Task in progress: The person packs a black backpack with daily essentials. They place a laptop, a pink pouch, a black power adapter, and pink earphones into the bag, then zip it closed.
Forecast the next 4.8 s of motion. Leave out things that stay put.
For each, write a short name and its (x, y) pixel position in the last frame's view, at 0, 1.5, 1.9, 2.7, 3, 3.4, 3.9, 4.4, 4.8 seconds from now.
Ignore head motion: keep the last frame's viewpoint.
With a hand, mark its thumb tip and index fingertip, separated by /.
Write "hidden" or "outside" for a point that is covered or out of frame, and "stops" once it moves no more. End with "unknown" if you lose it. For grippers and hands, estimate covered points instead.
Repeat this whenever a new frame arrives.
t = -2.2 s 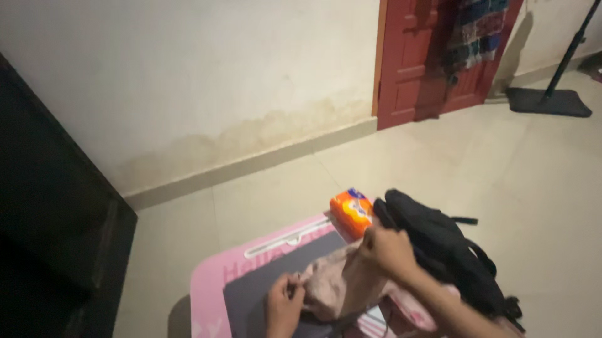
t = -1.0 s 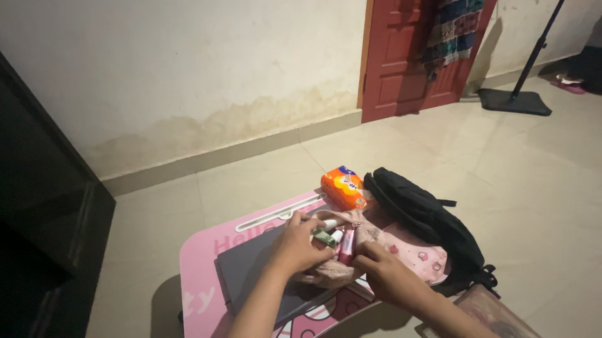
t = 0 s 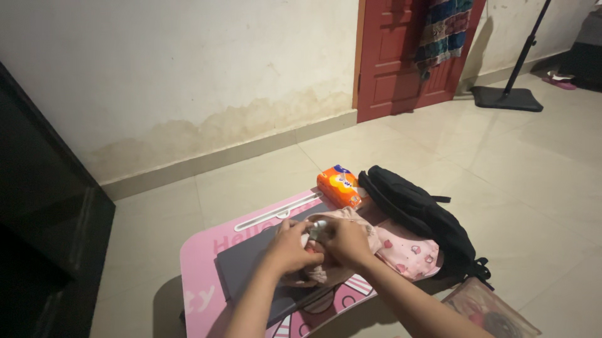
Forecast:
dusty pink zippered pouch: (331, 252) (338, 253) (338, 253) (336, 262) (333, 255) (337, 260) (335, 254) (338, 251) (353, 242)
small green cosmetic tube: (318, 228) hidden hidden (352, 226) (368, 217) (361, 219) (332, 229) (346, 213) (354, 217)
round magenta compact: hidden (317, 272) (317, 272) (325, 232) (338, 217) (333, 224) (314, 244) (305, 247) (305, 247)
left hand: (319, 258)/(308, 224) (313, 279)/(321, 266) (307, 284)/(316, 263) (319, 215)/(313, 220) (304, 223)/(302, 223) (313, 240)/(311, 235) (299, 242)/(302, 226) (308, 236)/(308, 232) (347, 224)/(345, 224)
right hand: (319, 235)/(323, 231) (329, 259)/(345, 257) (318, 260)/(339, 262) (332, 231)/(333, 232) (349, 216)/(348, 221) (343, 219)/(342, 224) (318, 240)/(332, 230) (337, 200)/(336, 215) (368, 205)/(367, 214)

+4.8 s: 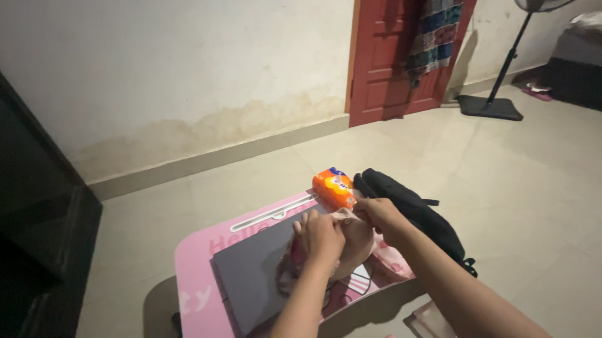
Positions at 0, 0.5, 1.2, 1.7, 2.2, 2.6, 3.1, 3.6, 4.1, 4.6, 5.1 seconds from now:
dusty pink zippered pouch: (343, 242) (327, 252) (330, 245) (321, 244) (331, 241) (318, 245) (332, 239) (328, 244) (334, 249) (329, 250) (334, 247)
small green cosmetic tube: (344, 218) (354, 224) (362, 216) (364, 214) (343, 215) (323, 215) (287, 238) (354, 202) (320, 200) hidden hidden
left hand: (338, 224)/(336, 225) (342, 219)/(338, 217) (298, 236)/(294, 234) (271, 259)/(268, 258) (296, 231)/(294, 229) (274, 226)/(277, 216) (276, 250)/(277, 236) (294, 253)/(295, 235) (309, 243)/(306, 237) (310, 243)/(307, 237) (324, 232)/(315, 226)
right hand: (358, 206)/(357, 215) (343, 228)/(339, 218) (356, 222)/(353, 213) (358, 216)/(358, 212) (361, 213)/(355, 207) (316, 225)/(314, 210) (291, 261)/(294, 246) (350, 209)/(351, 202) (325, 200)/(319, 199) (315, 234)/(306, 227) (342, 216)/(340, 210)

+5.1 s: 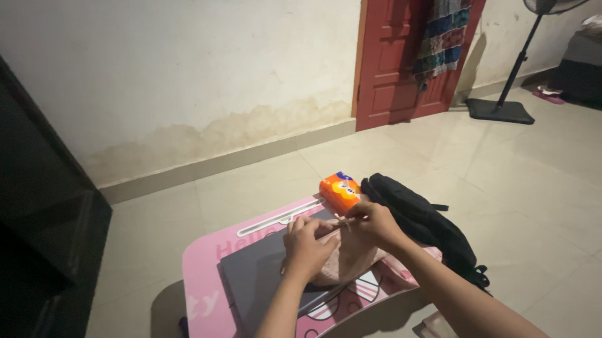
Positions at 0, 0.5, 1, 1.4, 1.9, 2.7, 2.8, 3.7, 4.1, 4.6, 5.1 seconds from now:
dusty pink zippered pouch: (346, 253) (346, 261) (344, 251) (335, 250) (332, 250) (345, 244) (343, 243) (326, 253) stops
black backpack: (424, 223) (424, 223) (424, 223) (424, 223) (424, 223) (420, 219) (418, 216) (466, 223) (505, 265) (532, 302) (517, 337)
left hand: (336, 239)/(328, 232) (343, 218)/(337, 219) (330, 217)/(324, 209) (295, 237)/(287, 227) (282, 252)/(275, 245) (335, 237)/(333, 236) (339, 235)/(339, 233) (431, 215)/(426, 212) (518, 220)/(481, 223) (530, 262)/(496, 253) (524, 323)/(508, 281)
right hand: (354, 223)/(352, 217) (353, 230)/(351, 227) (350, 231)/(354, 224) (353, 227)/(355, 219) (354, 231)/(358, 221) (401, 217)/(411, 197) (393, 222)/(413, 192) (494, 196)/(505, 205) (517, 238)/(526, 243) (502, 303)/(512, 281) (551, 316)/(537, 301)

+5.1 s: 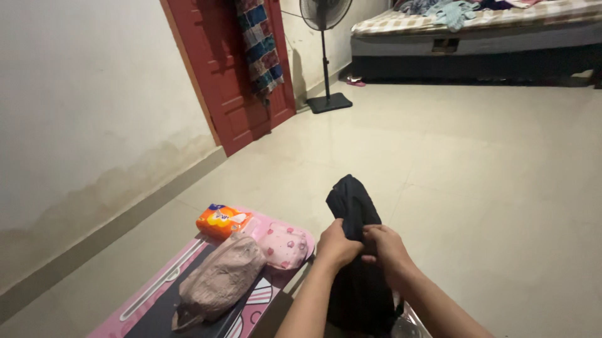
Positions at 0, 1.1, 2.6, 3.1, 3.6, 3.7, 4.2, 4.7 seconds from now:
black backpack: (359, 258) (441, 186) (453, 188) (439, 196) (430, 202) (431, 200) (428, 193) (423, 198)
pink Hello Kitty folding table: (202, 296) (202, 296) (202, 296) (202, 296) (202, 296) (202, 296) (235, 276) (208, 298)
left hand: (359, 247)/(345, 225) (415, 182)/(423, 176) (434, 172)/(425, 168) (421, 184)/(414, 175) (352, 214)/(339, 210) (331, 233)/(320, 236) (264, 272)/(257, 277) (249, 284)/(245, 290)
right hand: (370, 233)/(363, 228) (447, 186)/(437, 174) (443, 165)/(431, 158) (427, 172)/(422, 165) (426, 178)/(416, 170) (428, 177)/(416, 170) (426, 174)/(416, 166) (413, 188)/(402, 182)

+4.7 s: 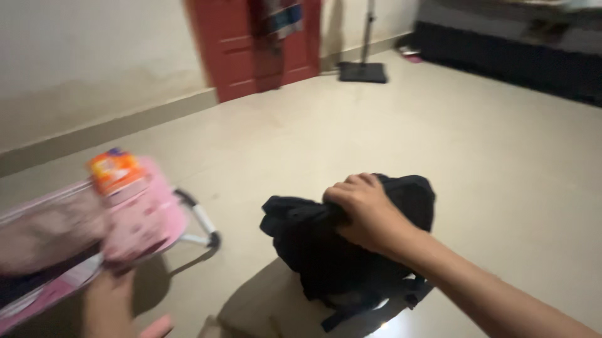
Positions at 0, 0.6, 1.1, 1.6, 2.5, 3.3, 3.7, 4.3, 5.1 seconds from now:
black backpack: (348, 244) (276, 284) (271, 284) (285, 286) (390, 294) (430, 290) (434, 314) (463, 330) (453, 331)
pink Hello Kitty folding table: (66, 244) (26, 270) (47, 266) (68, 279) (155, 294) (187, 295) stops
left hand: (155, 243)/(153, 247) (123, 255)/(125, 251) (136, 260)/(139, 262) (164, 269)/(161, 271) (245, 283)/(241, 283) (289, 283)/(290, 290) (374, 231)/(362, 218) (437, 245)/(427, 240) (423, 204)/(410, 208)
right hand: (342, 223)/(330, 207) (282, 243)/(266, 218) (274, 236)/(254, 219) (293, 236)/(275, 219) (394, 234)/(381, 217) (431, 219)/(420, 205) (437, 271)/(420, 251) (499, 314)/(481, 292) outside

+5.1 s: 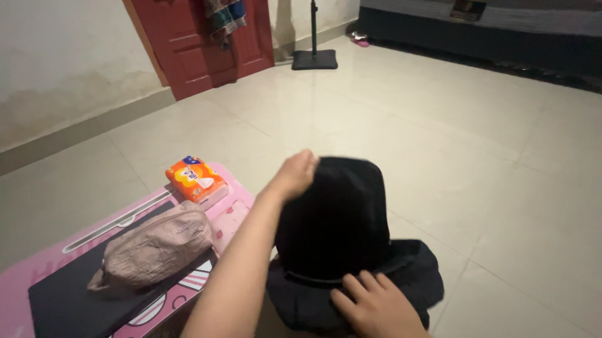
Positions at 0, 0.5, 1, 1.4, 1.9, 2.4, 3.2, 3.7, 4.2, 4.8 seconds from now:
dusty pink zippered pouch: (157, 247) (157, 247) (157, 247) (157, 247) (152, 238) (159, 237) (194, 176) (203, 178) stops
black backpack: (343, 249) (346, 240) (345, 246) (337, 236) (351, 231) (351, 229) (350, 218) (353, 223) (356, 227) (359, 230)
dark gray ASUS laptop: (108, 286) (108, 286) (108, 286) (108, 286) (108, 286) (108, 286) (108, 286) (108, 286) (110, 268) (113, 268)
left hand: (320, 156)/(313, 162) (322, 172)/(319, 144) (326, 254)/(321, 234) (305, 213)/(304, 205) (313, 212)/(308, 207) (312, 220)/(312, 214) (311, 213)/(308, 214) (317, 222)/(316, 214) (321, 222)/(318, 217) (325, 215)/(317, 215)
right hand: (349, 310)/(334, 289) (373, 318)/(348, 275) (361, 270)/(340, 251) (363, 289)/(354, 273) (180, 215)/(173, 201) (180, 210)/(186, 200) (210, 173)/(222, 167) (183, 224)/(189, 207) (166, 249)/(198, 212) (166, 237)/(180, 235)

